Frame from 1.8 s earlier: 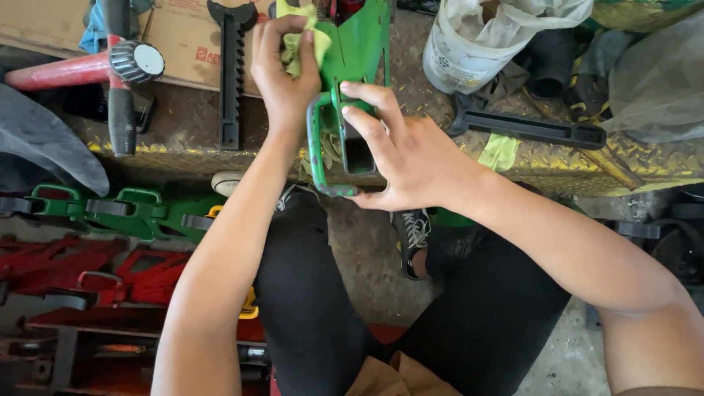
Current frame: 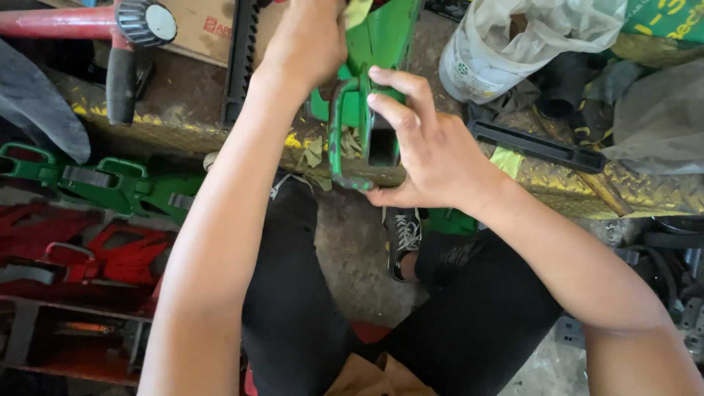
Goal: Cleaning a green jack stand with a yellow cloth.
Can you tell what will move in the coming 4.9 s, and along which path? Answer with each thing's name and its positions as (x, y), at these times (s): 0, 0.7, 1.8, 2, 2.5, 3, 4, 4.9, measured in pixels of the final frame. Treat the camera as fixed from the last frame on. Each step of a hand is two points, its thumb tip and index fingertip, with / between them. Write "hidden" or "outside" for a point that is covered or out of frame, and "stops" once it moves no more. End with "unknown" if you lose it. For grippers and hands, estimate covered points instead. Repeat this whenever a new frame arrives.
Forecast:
green jack stand: (374, 55) (359, 33) (351, 69) (350, 66) (349, 63) (347, 63) (336, 41) (317, 42)
yellow cleaning cloth: (356, 13) (405, 54) (361, 55) (380, 23) (420, 3) (416, 3) (390, 42) (389, 61)
left hand: (345, 22)/(344, 10) (445, 104)/(403, 17) (397, 179)/(338, 97) (400, 183)/(343, 95) (400, 180)/(342, 96) (401, 178)/(345, 97) (339, 103)/(308, 33) (311, 72)/(279, 12)
right hand: (370, 189)/(377, 97) (367, 199)/(369, 77) (393, 167)/(377, 72) (395, 127)/(390, 38) (419, 26)/(425, 19) (422, 27)/(421, 2) (399, 65)/(396, 45) (398, 81)/(394, 65)

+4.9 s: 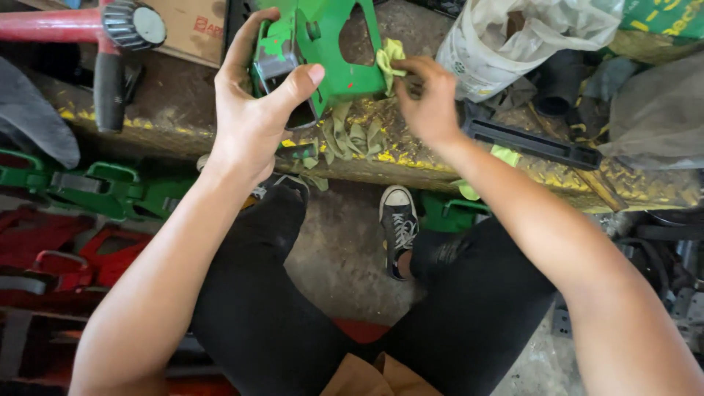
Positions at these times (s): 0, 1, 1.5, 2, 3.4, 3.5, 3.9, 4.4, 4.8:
green jack stand: (321, 44) (309, 46) (309, 53) (313, 62) (331, 74) (337, 75) (333, 84) (332, 97) (340, 103)
yellow cleaning cloth: (391, 62) (324, 41) (347, 43) (394, 92) (400, 86) (399, 82) (389, 72) (417, 71) (424, 53)
left hand: (316, 75)/(282, 13) (285, 40)/(283, 10) (276, 45)/(280, 23) (222, 36)/(264, 29) (279, 123)/(272, 77) (283, 121)/(279, 79) (291, 143)/(285, 107) (317, 185)/(290, 120) (322, 203)/(296, 130)
right hand: (399, 82)/(396, 65) (341, 62)/(334, 36) (352, 28)/(344, 22) (392, 72)/(373, 85) (406, 53)/(383, 75) (411, 44)/(382, 76) (405, 20)/(383, 46) (445, 7)/(394, 31) (419, 5)/(412, 32)

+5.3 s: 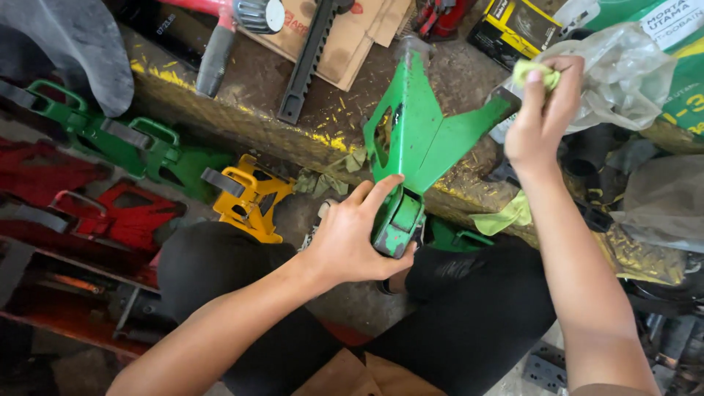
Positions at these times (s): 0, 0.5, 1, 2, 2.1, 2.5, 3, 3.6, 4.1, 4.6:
yellow cleaning cloth: (535, 75) (460, 71) (453, 88) (448, 81) (458, 93) (501, 112) (499, 108) (494, 106) (486, 116) (514, 124)
left hand: (410, 251)/(400, 175) (412, 255)/(401, 177) (409, 259)/(400, 181) (405, 266)/(403, 184) (408, 268)/(404, 186) (400, 268)/(400, 186) (401, 266)/(400, 183) (398, 265)/(398, 184) stops
right hand: (529, 77)/(531, 77) (451, 66)/(462, 54) (451, 88)/(443, 65) (442, 72)/(434, 66) (446, 80)/(446, 73) (506, 92)/(494, 111) (505, 90)/(490, 111) (497, 95)/(496, 114) (495, 99)/(480, 106) (514, 105)/(508, 99)

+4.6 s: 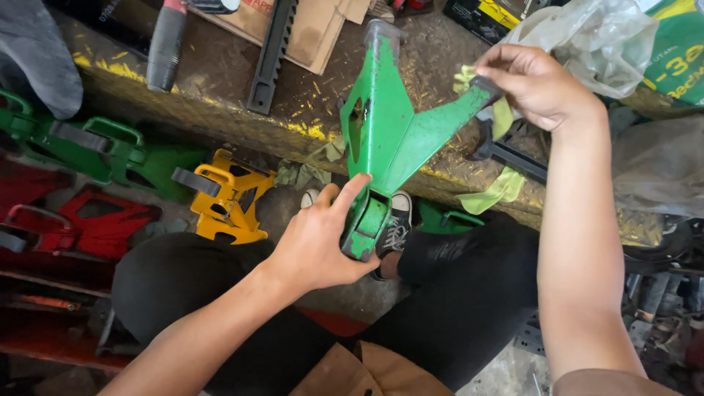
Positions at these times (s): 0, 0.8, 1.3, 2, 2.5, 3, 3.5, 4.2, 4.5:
green jack stand: (394, 137) (388, 136) (387, 139) (389, 136) (402, 107) (447, 75) (447, 79) (434, 74) (433, 89)
yellow cleaning cloth: (484, 97) (405, 22) (382, 21) (390, 65) (366, 122) (442, 94) (454, 73) (399, 71) (398, 75)
left hand: (371, 256)/(365, 172) (371, 255)/(363, 171) (372, 257)/(362, 170) (384, 252)/(369, 168) (392, 243)/(359, 132) (451, 167)/(426, 75) (455, 142)/(427, 58) (374, 84)/(388, 85) (369, 84)/(385, 86)
right hand: (483, 77)/(477, 71) outside (380, 1)/(384, 10) (390, 77)/(398, 50) (391, 163)/(375, 146) (458, 114)/(468, 78) (455, 196)/(449, 109) (372, 177)/(359, 157) (358, 188)/(369, 175)

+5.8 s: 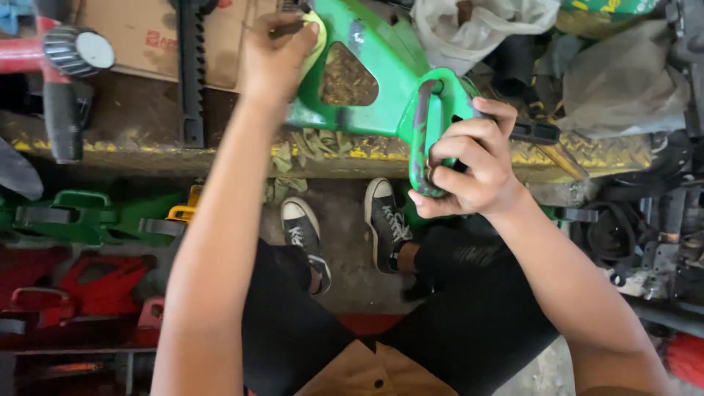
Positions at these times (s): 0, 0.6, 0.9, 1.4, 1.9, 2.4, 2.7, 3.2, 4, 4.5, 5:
green jack stand: (396, 88) (409, 89) (406, 91) (405, 90) (389, 81) (382, 101) (388, 103) (394, 113) (379, 100) (383, 110) (382, 87)
yellow cleaning cloth: (313, 40) (312, 59) (303, 84) (296, 103) (404, 112) (356, 125) (374, 120) (409, 80) (424, 93) (437, 185) (387, 142)
left hand: (311, 29)/(305, 19) (319, 62)/(306, 80) (320, 91)/(318, 92) (320, 124)/(288, 88) (395, 137)/(398, 104) (361, 127)/(349, 119) (374, 127)/(366, 117) (405, 96)/(405, 61) (416, 128)/(417, 84) (423, 220)/(439, 176) (390, 168)/(378, 122)
right hand: (409, 188)/(447, 179) (442, 178)/(466, 155) (442, 179)/(473, 162) (438, 179)/(467, 163) (422, 191)/(457, 179) (413, 205)/(445, 196) (412, 209)/(445, 201) (402, 223)/(433, 213) (399, 226)/(433, 211) (401, 229)/(434, 214) (404, 205)/(432, 186)

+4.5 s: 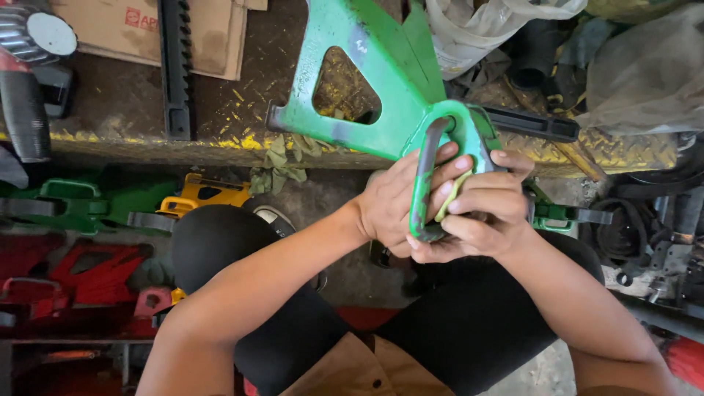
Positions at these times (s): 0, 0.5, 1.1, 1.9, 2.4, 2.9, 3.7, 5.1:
green jack stand: (396, 99) (395, 74) (401, 71) (398, 65) (394, 67) (397, 68) (395, 70) (392, 74)
yellow cleaning cloth: (454, 189) (400, 135) (300, 79) (271, 110) (325, 126) (310, 126) (411, 139) (355, 128)
left hand: (435, 226)/(457, 180) (402, 164)/(390, 112) (308, 103)/(291, 67) (290, 124)/(259, 113) (343, 121)/(352, 128) (332, 121)/(335, 124) (423, 163)/(420, 135) (366, 124)/(355, 127)
right hand: (410, 236)/(449, 222) (414, 211)/(449, 192) (420, 191)/(462, 181) (425, 177)/(468, 168) (422, 175)/(465, 169) (420, 177)/(463, 171) (418, 178)/(461, 172) (410, 187)/(448, 165)

